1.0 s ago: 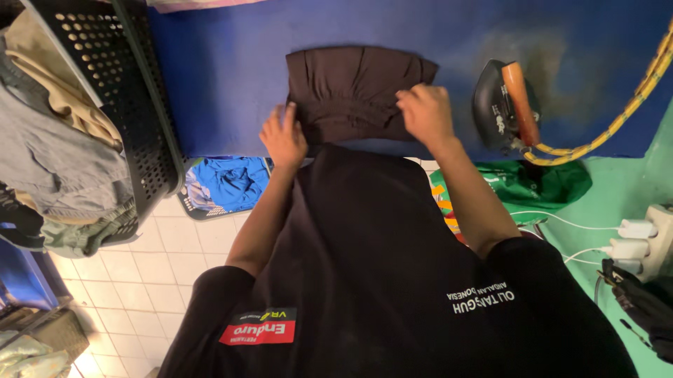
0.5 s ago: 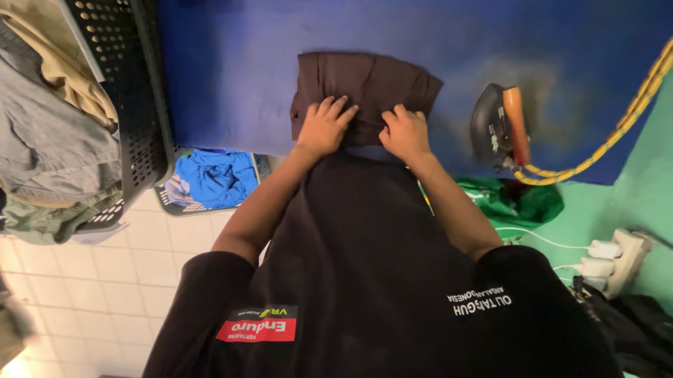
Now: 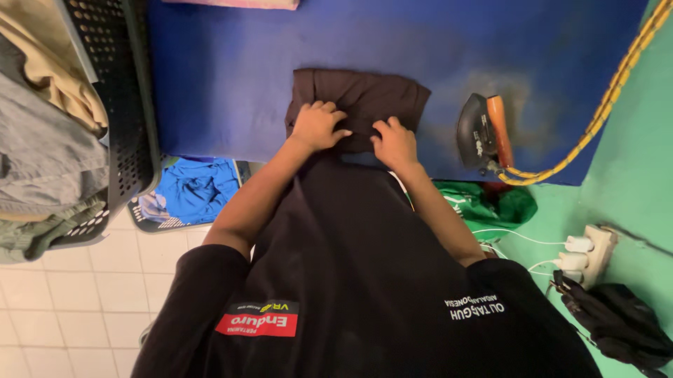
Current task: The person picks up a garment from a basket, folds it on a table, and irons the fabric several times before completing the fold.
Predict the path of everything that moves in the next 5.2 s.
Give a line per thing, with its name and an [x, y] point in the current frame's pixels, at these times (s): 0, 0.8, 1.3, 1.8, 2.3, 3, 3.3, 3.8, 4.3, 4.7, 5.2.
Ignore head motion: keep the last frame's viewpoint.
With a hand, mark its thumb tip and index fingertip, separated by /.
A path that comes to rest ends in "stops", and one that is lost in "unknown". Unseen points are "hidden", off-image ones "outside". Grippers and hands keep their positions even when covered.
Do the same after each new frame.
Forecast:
dark brown shorts: [357, 108] [364, 110] [371, 112] [313, 77] outside outside outside outside outside outside outside
left hand: [345, 131]/[341, 116] [326, 104]/[309, 100] [333, 142]/[354, 110] [266, 58]/[282, 60] outside outside outside outside outside outside outside
right hand: [372, 137]/[376, 127] [389, 116]/[393, 110] [348, 116]/[362, 99] [335, 86]/[334, 49] outside outside outside outside outside outside outside

